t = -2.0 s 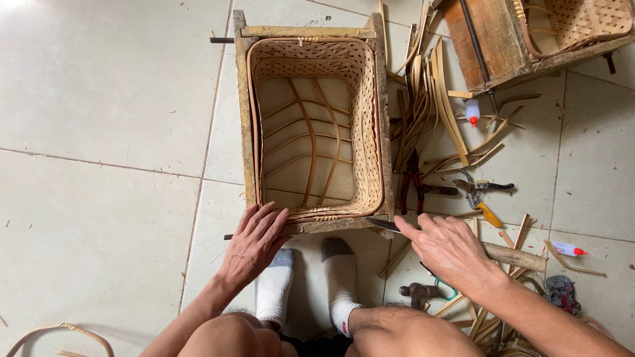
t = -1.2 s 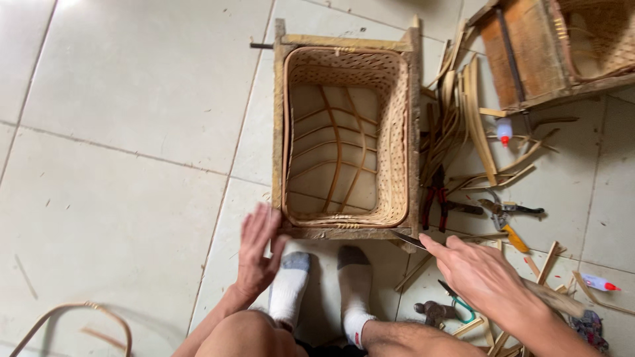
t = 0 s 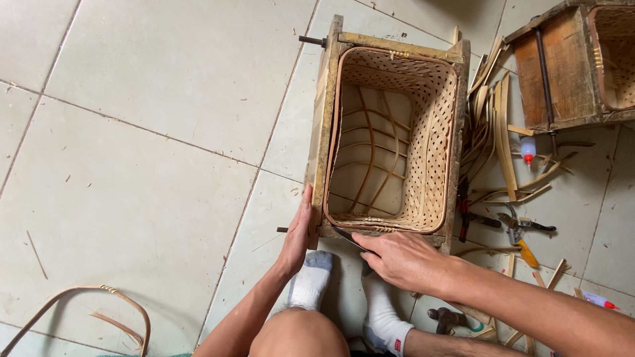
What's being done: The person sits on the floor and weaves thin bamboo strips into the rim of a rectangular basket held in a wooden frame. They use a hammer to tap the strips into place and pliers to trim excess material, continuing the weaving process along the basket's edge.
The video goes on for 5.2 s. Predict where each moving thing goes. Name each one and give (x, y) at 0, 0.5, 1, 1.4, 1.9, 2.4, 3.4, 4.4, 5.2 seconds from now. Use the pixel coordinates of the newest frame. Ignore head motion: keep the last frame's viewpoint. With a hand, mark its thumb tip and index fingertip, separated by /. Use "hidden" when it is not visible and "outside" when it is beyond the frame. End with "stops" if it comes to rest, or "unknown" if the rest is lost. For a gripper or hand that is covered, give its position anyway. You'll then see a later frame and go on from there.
wooden-handled knife: (407, 266) (387, 279) (397, 276) (407, 139) (310, 108) (395, 93) (473, 247) (484, 113) (501, 86)
left hand: (307, 205)/(308, 185) (330, 213)/(309, 184) (330, 211)/(308, 184) (338, 208)/(300, 177) (330, 203)/(297, 176) (322, 209)/(296, 175) (335, 142)/(288, 102) (415, 137)/(396, 122) (407, 135)/(399, 130)
right hand: (364, 255)/(354, 233) (360, 266)/(356, 235) (366, 264)/(356, 235) (380, 162)/(362, 150) (327, 145)/(342, 142) (376, 99)/(383, 102) (465, 224)/(457, 221) (453, 95)/(456, 107) (450, 78)/(454, 85)

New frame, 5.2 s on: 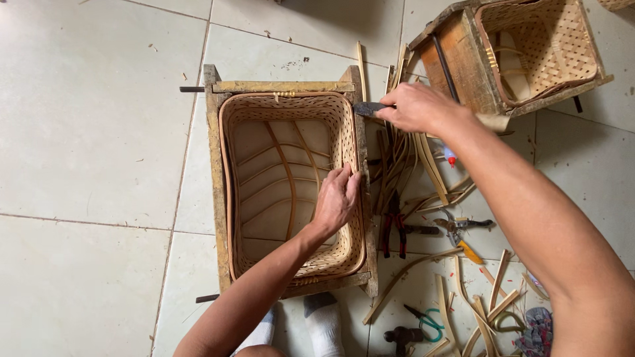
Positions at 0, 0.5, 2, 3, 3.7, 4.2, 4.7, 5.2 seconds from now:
wooden-handled knife: (432, 117) (430, 253) hidden hidden hidden hidden (438, 311) (438, 311)
long thin bamboo strip: hidden hidden hidden hidden outside outside (312, 259) (444, 311)
left hand: (355, 176)/(349, 168) (329, 216)/(326, 201) outside outside outside outside outside outside
right hand: (381, 116)/(388, 120) (406, 225)/(405, 234) (425, 236)/(429, 220) (270, 276)/(267, 258) (281, 267)/(275, 245) (257, 319)/(226, 269) (337, 142)/(319, 153) (360, 215)/(342, 214)

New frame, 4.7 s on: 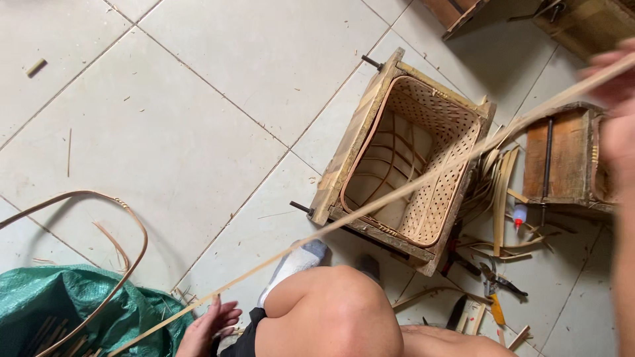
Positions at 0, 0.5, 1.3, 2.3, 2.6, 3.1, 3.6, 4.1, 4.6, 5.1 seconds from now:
long thin bamboo strip: (382, 201) (471, 275) hidden (367, 199) (358, 204) (345, 217) (334, 232) (335, 235) (339, 235) (346, 243)
left hand: (218, 296)/(236, 303) (207, 226)/(215, 220) (399, 186)/(411, 176) (369, 101)/(377, 63) (354, 111)/(365, 80) (348, 160)/(360, 141) (322, 228)/(296, 221) (372, 255)/(366, 249) (365, 264)/(360, 264) (414, 114)/(414, 108)
right hand: (478, 115)/(466, 114) (454, 175)/(445, 167) (515, 228)/(488, 228) (462, 141)/(485, 128) (430, 141)/(446, 128) (410, 162)/(430, 144) (407, 179)/(425, 164) (407, 179)/(422, 164) (409, 179)/(425, 165) (411, 186)/(439, 167)

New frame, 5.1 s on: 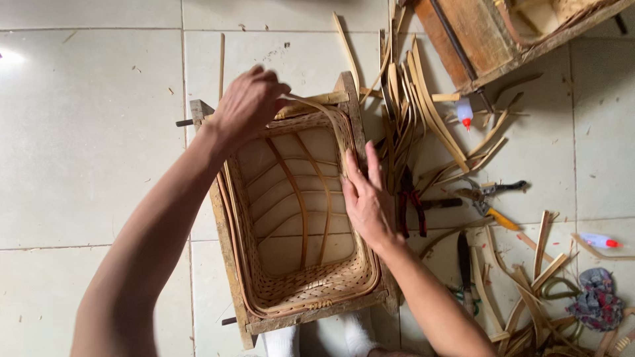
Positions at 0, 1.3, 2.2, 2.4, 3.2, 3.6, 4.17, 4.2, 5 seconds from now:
long thin bamboo strip: (316, 301) (310, 296) (305, 294) (290, 290) (300, 279) (299, 282) (302, 280) (304, 280) (307, 285)
left hand: (287, 103)/(284, 93) (313, 115)/(300, 78) (308, 119)/(291, 91) (269, 119)/(243, 75) (221, 156)/(206, 116) (220, 158)/(204, 122) (221, 154)/(187, 127) (223, 153)/(184, 127) (220, 143)/(198, 134)
right hand: (341, 182)/(349, 149) (340, 134)/(355, 109) (311, 136)/(345, 90) (264, 270)/(256, 252) (238, 295)/(247, 290) (239, 92)/(211, 76) (243, 120)/(247, 119) (242, 120)/(245, 119) (227, 157)/(240, 157)

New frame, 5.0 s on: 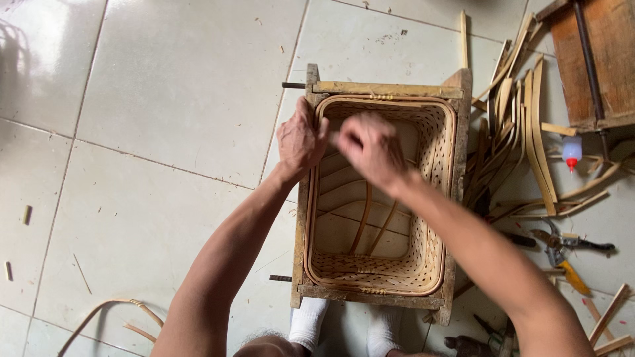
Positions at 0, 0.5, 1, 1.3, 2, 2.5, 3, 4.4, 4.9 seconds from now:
long thin bamboo strip: (373, 286) (365, 280) (375, 284) (368, 284) (378, 289) (382, 286) (377, 289) (389, 283) (384, 283)
pruning shears with yellow and black handles: (560, 248) (560, 248) (560, 248) (560, 248) (560, 248) (560, 248) (560, 248) (562, 249) (623, 271)
left hand: (325, 118)/(306, 102) (323, 116)/(306, 103) (326, 112)/(310, 101) (325, 118)/(308, 105) (322, 122)/(304, 102) (346, 106)/(343, 83) (370, 99)/(389, 89) (380, 104)/(400, 97) (383, 100)/(402, 89)
right hand: (333, 137)/(344, 139) (304, 190)/(313, 208) (313, 302)/(320, 274) (393, 154)/(395, 138) (429, 104)/(428, 104) (426, 94)/(427, 100) (423, 95)/(425, 97) (545, 266)/(578, 226) (602, 276)/(612, 272)

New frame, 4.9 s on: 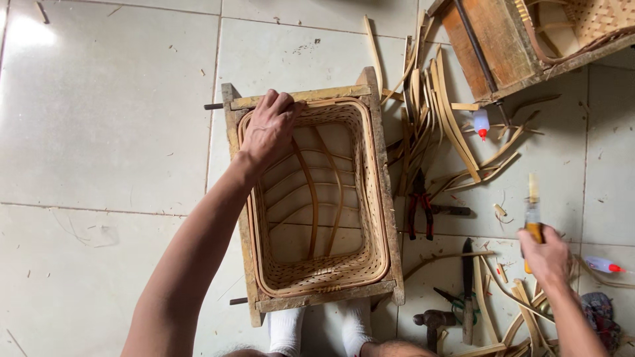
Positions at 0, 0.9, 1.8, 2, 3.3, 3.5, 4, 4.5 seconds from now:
long thin bamboo strip: (323, 287) (325, 292) (330, 293) (335, 294) (328, 292) (329, 283) stops
pruning shears with yellow and black handles: (534, 226) (327, 171) (324, 163) (332, 166) (488, 188) stops
left hand: (289, 114)/(303, 101) (293, 124)/(304, 107) (293, 126)/(301, 112) (292, 124)/(301, 112) (306, 130)/(302, 110) (306, 129)/(305, 111) (309, 127)/(311, 117) (311, 131)/(311, 119)
right hand: (521, 235)/(530, 230) (316, 185)/(316, 191) (316, 178)/(319, 178) (319, 181)/(322, 185) (314, 113)/(312, 115) (314, 115)/(319, 121) (318, 120)/(323, 120) (320, 123)/(322, 123)

